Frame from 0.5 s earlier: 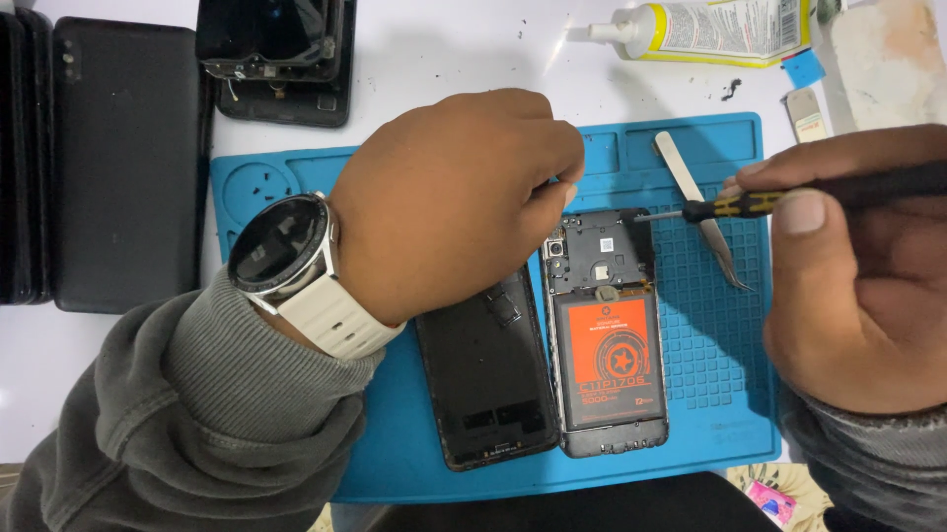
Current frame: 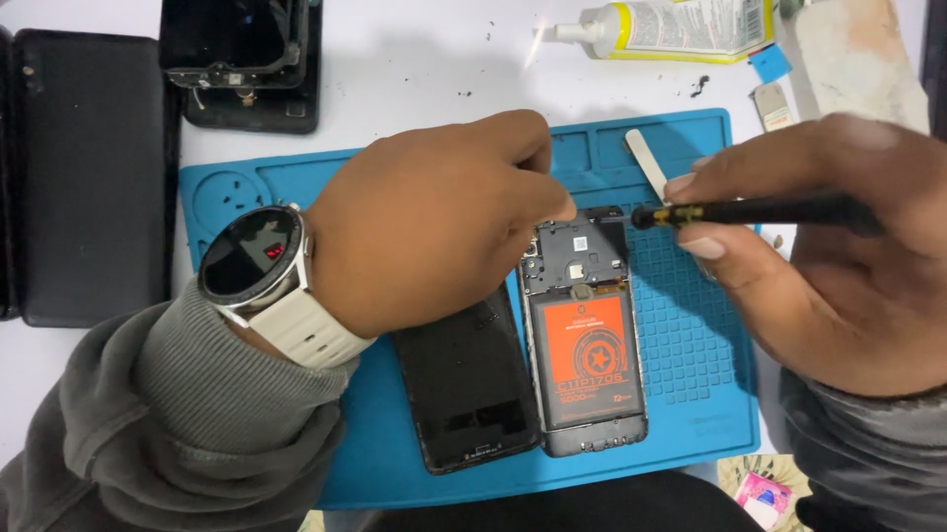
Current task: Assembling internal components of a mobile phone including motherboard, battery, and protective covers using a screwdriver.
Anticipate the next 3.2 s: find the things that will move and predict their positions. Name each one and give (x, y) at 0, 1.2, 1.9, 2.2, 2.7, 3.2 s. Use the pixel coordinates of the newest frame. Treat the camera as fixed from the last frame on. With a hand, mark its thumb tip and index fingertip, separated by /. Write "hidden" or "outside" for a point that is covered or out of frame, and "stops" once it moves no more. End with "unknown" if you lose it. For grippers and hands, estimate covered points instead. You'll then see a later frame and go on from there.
black and yellow screwdriver: (747, 213) (702, 196) (697, 199) (721, 176) (712, 192) (699, 198)
left hand: (525, 206)/(537, 223) (525, 223)/(542, 223) (524, 215)/(549, 218) (519, 223)/(534, 222) (508, 201)/(535, 201) (492, 116)/(531, 88)
right hand: (702, 239)/(790, 126) (690, 232)/(728, 150) (694, 229)/(721, 150) (715, 197)/(748, 84) (681, 220)/(716, 130) (693, 231)/(696, 152)

